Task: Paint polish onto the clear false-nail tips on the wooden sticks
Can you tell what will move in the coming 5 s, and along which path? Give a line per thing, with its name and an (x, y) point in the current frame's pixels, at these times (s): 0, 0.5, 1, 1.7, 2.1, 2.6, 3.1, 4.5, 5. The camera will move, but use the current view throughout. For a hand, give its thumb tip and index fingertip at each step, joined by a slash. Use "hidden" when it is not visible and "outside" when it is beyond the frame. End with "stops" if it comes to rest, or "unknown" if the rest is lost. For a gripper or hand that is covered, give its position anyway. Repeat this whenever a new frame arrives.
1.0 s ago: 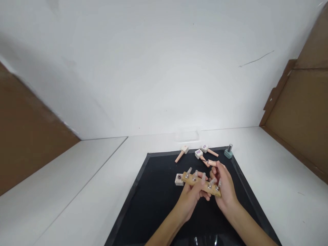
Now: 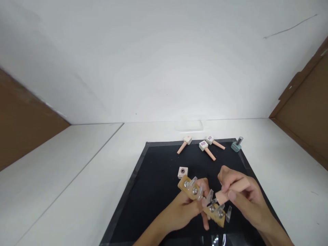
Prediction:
wooden stand with clear nail tips: (202, 202) (202, 202) (203, 204) (205, 207) (207, 206) (207, 207) stops
pink polish brush cap: (232, 190) (233, 197) (239, 197) (234, 192) (230, 194) (233, 187) (230, 192) (230, 190) (227, 193)
left hand: (208, 199)/(207, 202) (210, 200)/(207, 202) (211, 207)/(207, 205) (219, 217)/(209, 212) (213, 219)/(208, 213) (212, 221)/(209, 213) (213, 222)/(208, 214) (210, 223)/(208, 214) (209, 224)/(209, 215)
right hand: (228, 193)/(223, 201) (218, 196)/(221, 206) (235, 200)/(226, 220) (224, 190)/(228, 209) (218, 194)/(231, 211) (222, 186)/(231, 204) (226, 190)/(230, 202) (220, 189)/(234, 206) (218, 191)/(232, 207)

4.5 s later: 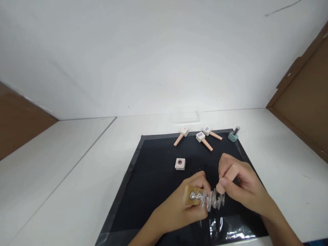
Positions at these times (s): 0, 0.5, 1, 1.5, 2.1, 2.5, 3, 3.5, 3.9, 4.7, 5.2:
wooden stand with clear nail tips: (204, 197) (204, 199) (200, 193) (199, 195) (200, 195) (202, 197) (204, 199) (203, 201) (203, 201) (202, 202) (201, 204)
pink polish brush cap: (228, 179) (224, 183) (234, 178) (230, 180) (228, 181) (230, 178) (230, 184) (231, 181) (236, 183) (233, 176) (231, 186)
left hand: (207, 212)/(205, 203) (207, 212)/(206, 204) (215, 203)/(204, 197) (214, 200)/(203, 196) (216, 205)/(203, 198) (206, 208)/(205, 202) (207, 211)/(205, 204) (208, 207)/(207, 202) (212, 209)/(208, 202) (210, 212)/(207, 205) (211, 213)/(203, 207)
right hand: (218, 179)/(232, 195) (215, 181)/(230, 196) (233, 177)/(229, 185) (223, 181)/(223, 181) (224, 184)/(224, 180) (221, 181)/(227, 180) (223, 189)/(231, 186) (226, 188)/(233, 190) (227, 189)/(235, 193) (225, 186)/(234, 190) (226, 191)/(233, 192)

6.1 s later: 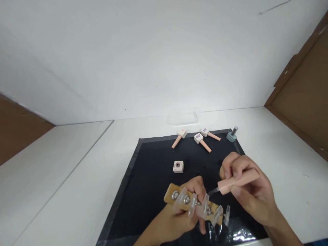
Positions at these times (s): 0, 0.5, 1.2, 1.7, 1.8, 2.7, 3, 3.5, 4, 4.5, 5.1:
wooden stand with clear nail tips: (195, 204) (193, 207) (196, 201) (195, 202) (194, 203) (199, 199) (201, 201) (205, 202) hidden hidden outside
pink polish brush cap: (238, 181) (236, 180) (231, 194) (234, 196) (238, 180) (236, 185) (236, 180) (247, 158) (235, 171) (261, 197) (234, 187)
left hand: (205, 209)/(200, 208) (202, 212)/(199, 210) (204, 210)/(201, 207) (209, 209)/(201, 205) (208, 211)/(201, 207) (214, 213)/(206, 205) (210, 208)/(207, 205) (211, 201)/(207, 201) (203, 193)/(200, 184) (204, 234)/(211, 186) (170, 187)/(174, 168)
right hand: (230, 189)/(234, 189) (229, 188)/(233, 190) (231, 197)/(233, 196) (226, 195)/(234, 196) (225, 192)/(236, 194) (228, 193)/(237, 197) (228, 191)/(236, 195) (239, 157)/(240, 160) (225, 188)/(222, 166) (240, 206)/(239, 200) (227, 213)/(223, 208)

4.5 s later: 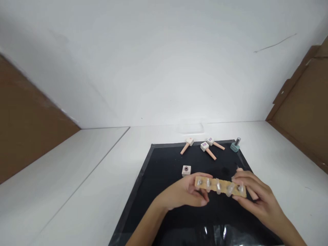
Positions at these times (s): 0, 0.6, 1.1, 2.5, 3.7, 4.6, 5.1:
wooden stand with clear nail tips: (220, 187) (211, 209) (203, 198) stops
pink polish brush cap: (248, 184) (232, 184) (232, 178) (203, 171) (195, 184) (199, 182) (199, 181)
white square polish bottle: (187, 170) (187, 170) (186, 171) (184, 169) (180, 174) (184, 173) (186, 172)
left hand: (207, 208)/(213, 179) (180, 182)/(184, 168) (184, 179)/(186, 170) (188, 181)/(186, 167) (185, 178)/(180, 175) (189, 173)/(183, 175) (189, 172)/(188, 172)
right hand: (234, 192)/(232, 186) (226, 204)/(222, 200) (225, 203)/(222, 190) (203, 172)/(199, 169) (189, 180)/(188, 190) (191, 184)/(191, 181) (195, 177)/(191, 187)

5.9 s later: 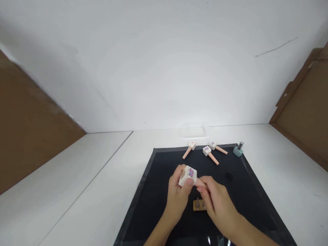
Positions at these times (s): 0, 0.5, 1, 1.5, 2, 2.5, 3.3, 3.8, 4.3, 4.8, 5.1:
pink polish brush cap: (202, 184) (205, 188) (205, 181) (209, 179) (228, 174) (229, 183) (226, 171) (230, 169) stops
white square polish bottle: (188, 176) (192, 174) (190, 173) (184, 170) (190, 175) (188, 172) stops
left hand: (193, 174)/(190, 180) (194, 165)/(193, 178) (190, 163)/(191, 177) (186, 161)/(187, 172) (196, 179)/(192, 175) (191, 176)/(189, 176) (188, 179)/(188, 175) (189, 173)/(187, 172) (188, 173)/(185, 172) stops
right hand: (200, 185)/(195, 188) (200, 185)/(199, 191) (207, 182)/(200, 188) (210, 180)/(199, 178) (226, 178)/(223, 176) (226, 187)/(225, 193) (221, 171)/(218, 171) stops

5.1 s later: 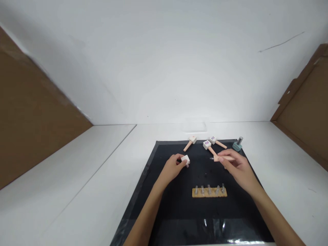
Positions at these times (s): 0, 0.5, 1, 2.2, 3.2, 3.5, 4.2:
wooden stand with clear nail tips: (210, 192) (210, 192) (210, 192) (209, 184) (196, 166) (201, 174) (205, 179)
pink polish brush cap: (224, 159) (224, 158) (224, 158) (230, 155) (228, 152) (233, 163) (228, 167)
white square polish bottle: (186, 160) (188, 163) (187, 152) stops
left hand: (187, 160)/(186, 160) (187, 163)/(185, 157) (186, 152)/(182, 148) (206, 188)/(199, 181) (201, 158)/(197, 164) (209, 170)/(203, 174) (215, 181)/(206, 179)
right hand: (218, 156)/(216, 158) (218, 157)/(217, 158) (218, 156)/(217, 157) (226, 150)/(227, 158) (221, 164)/(223, 150) (233, 163)/(227, 169) (226, 171)/(219, 173)

